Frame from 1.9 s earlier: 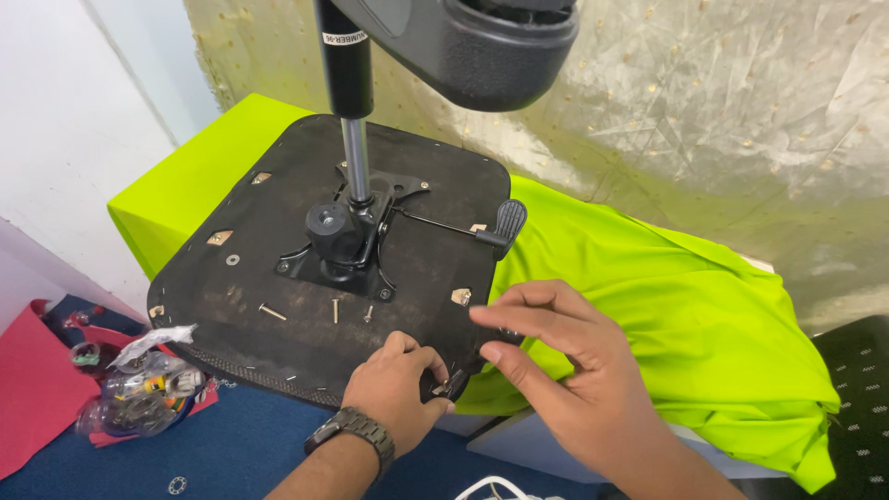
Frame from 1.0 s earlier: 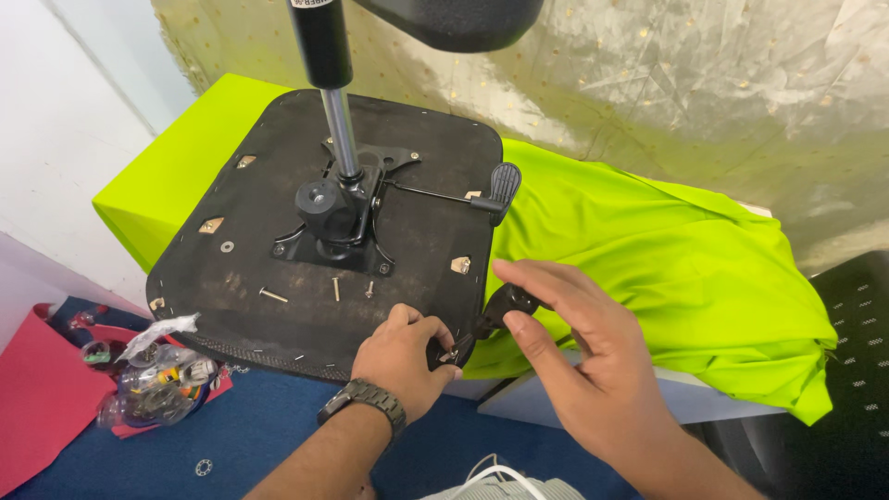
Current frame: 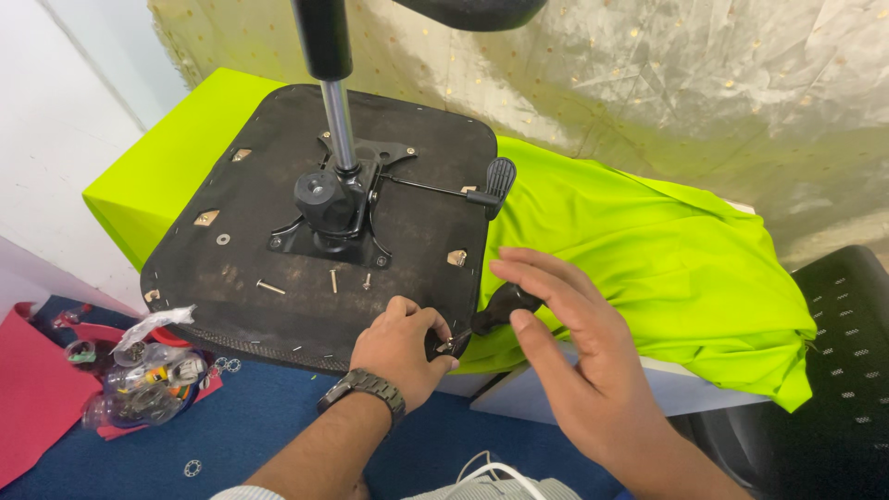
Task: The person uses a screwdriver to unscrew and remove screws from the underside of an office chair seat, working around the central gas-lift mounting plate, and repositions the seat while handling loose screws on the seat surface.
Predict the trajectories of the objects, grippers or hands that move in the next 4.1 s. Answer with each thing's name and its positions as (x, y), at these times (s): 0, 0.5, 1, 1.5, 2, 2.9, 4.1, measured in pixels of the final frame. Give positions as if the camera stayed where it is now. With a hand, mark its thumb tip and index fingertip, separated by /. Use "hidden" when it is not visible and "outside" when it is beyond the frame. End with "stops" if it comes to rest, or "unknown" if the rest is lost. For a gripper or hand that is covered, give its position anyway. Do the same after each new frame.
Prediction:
black-handled screwdriver: (497, 308) (486, 316) (487, 312) (490, 311) (484, 310) (478, 291) (486, 283)
right hand: (521, 327)/(502, 281) (498, 340)/(485, 293) (493, 330)/(491, 277) (502, 322)/(498, 275) (489, 308)/(491, 262) (474, 295)/(475, 245) (496, 278)/(487, 235)

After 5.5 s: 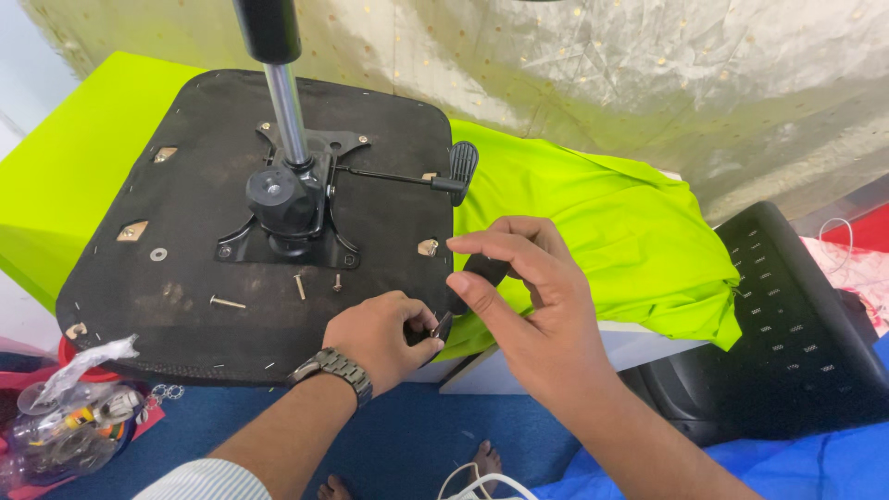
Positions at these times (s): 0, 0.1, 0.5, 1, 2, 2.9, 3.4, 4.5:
black-handled screwdriver: (472, 283) (473, 280) (470, 275) (473, 267) (477, 268) (486, 280) (490, 288) (496, 288)
right hand: (458, 285)/(456, 245) (466, 276)/(454, 234) (471, 277)/(456, 221) (473, 274)/(455, 232) (480, 277)/(464, 233) (468, 295)/(460, 251) (472, 294)/(461, 264) (502, 287)/(480, 245)

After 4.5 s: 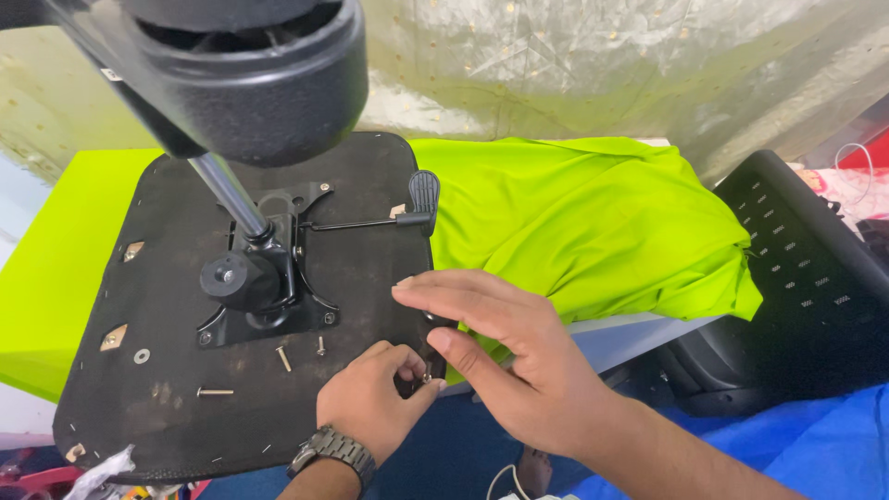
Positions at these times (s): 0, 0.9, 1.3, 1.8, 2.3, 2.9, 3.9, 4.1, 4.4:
black-handled screwdriver: (438, 347) (430, 328) (431, 332) (425, 334) (426, 352) (427, 335) (424, 338) (433, 338) (437, 353)
right hand: (445, 343)/(412, 305) (438, 344)/(403, 306) (443, 336)/(406, 306) (437, 349)/(401, 310) (411, 380)/(384, 329) (422, 350)/(387, 316) (437, 353)/(396, 326) (424, 363)/(394, 325) (434, 390)/(403, 340)

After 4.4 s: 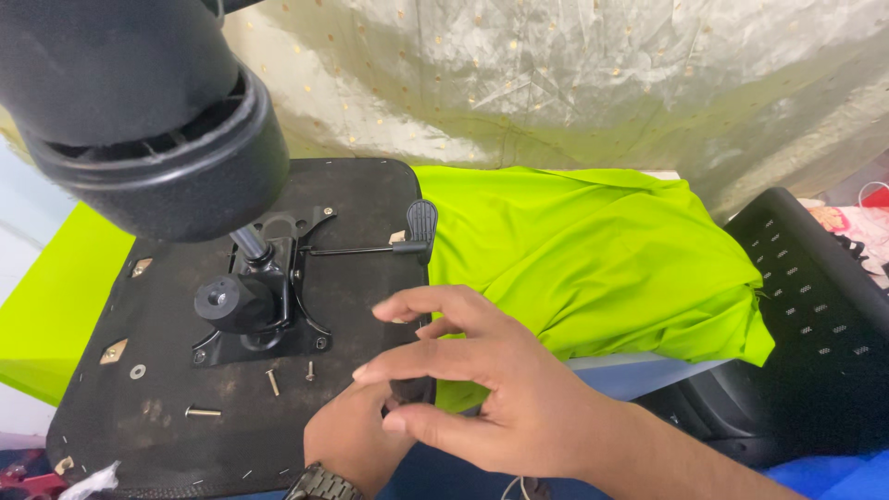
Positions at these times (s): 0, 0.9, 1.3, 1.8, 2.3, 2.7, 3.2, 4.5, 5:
black-handled screwdriver: (413, 390) (426, 387) (428, 374) (432, 378) (400, 386) (399, 385) (399, 380) (426, 359) (409, 376)
left hand: (422, 414)/(408, 395) (437, 403)/(423, 366) (438, 413)/(415, 373) (432, 411)/(399, 402) (428, 425)/(415, 417) (430, 426)/(417, 414) (424, 422)/(419, 410) (424, 423)/(421, 416) (434, 427)/(413, 422)
right hand: (409, 427)/(378, 377) (420, 417)/(381, 380) (433, 398)/(381, 365) (425, 404)/(386, 382) (403, 403)/(369, 372) (387, 406)/(358, 361) (401, 377)/(369, 337) (440, 348)/(424, 300) (422, 373)/(407, 317)

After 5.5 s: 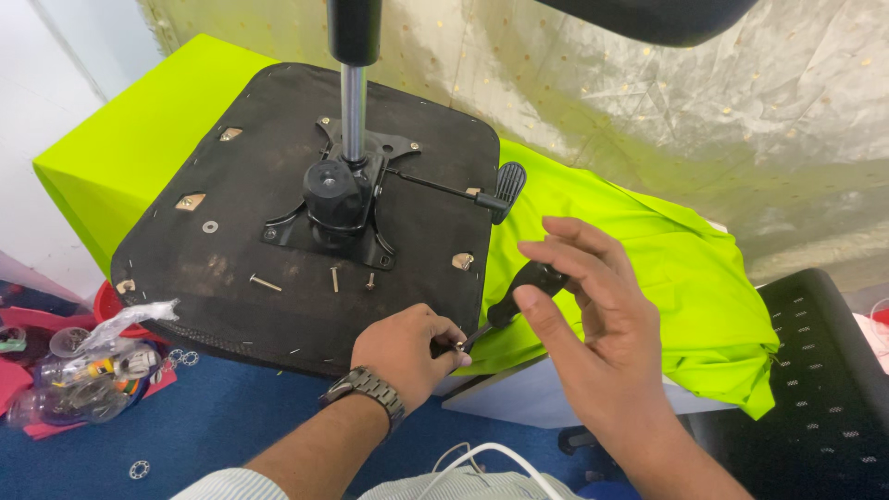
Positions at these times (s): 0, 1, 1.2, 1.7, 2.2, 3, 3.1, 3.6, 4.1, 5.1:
black-handled screwdriver: (515, 297) (525, 294) (525, 301) (532, 311) (553, 296) (557, 310) (557, 312) (558, 304) (507, 294) (553, 242)
long silver screw: (458, 346) (456, 348) (457, 348) (458, 348) (458, 350) (458, 347) (458, 345) (429, 290) (361, 290) (362, 297)
left hand: (467, 363)/(456, 349) (464, 362)/(452, 353) (465, 362)/(451, 351) (466, 362)/(454, 355) (467, 362)/(447, 362) (479, 366)/(443, 348) (476, 366)/(457, 326) (448, 296)/(433, 296) (382, 291)/(376, 272) (472, 289)/(463, 251)
right hand: (529, 302)/(532, 253) (538, 293)/(542, 239) (538, 312)/(540, 262) (531, 309)/(536, 261) (556, 307)/(563, 261) (578, 307)/(593, 265) (581, 311)/(596, 269) (590, 306)/(609, 265) (519, 314)/(530, 276) (573, 243)/(600, 214)

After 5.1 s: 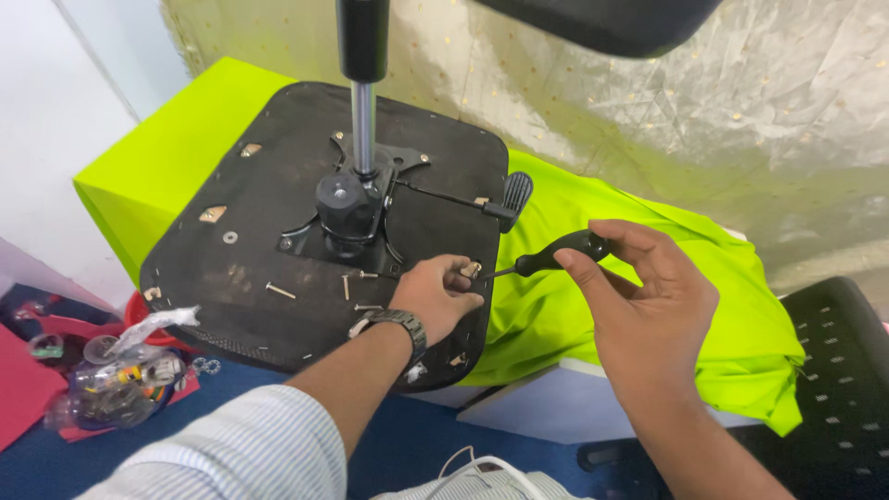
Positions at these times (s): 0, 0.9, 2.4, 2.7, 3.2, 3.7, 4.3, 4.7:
black-handled screwdriver: (550, 256) (547, 228) (521, 215) (522, 208) (525, 215) (524, 227) (528, 231) (526, 244)
right hand: (569, 256)/(595, 228) (557, 223)/(575, 194) (523, 216)/(524, 173) (530, 215)/(521, 164) (521, 224)/(523, 181) (524, 226)/(522, 189) (545, 228)/(541, 178) (537, 241)/(534, 203)

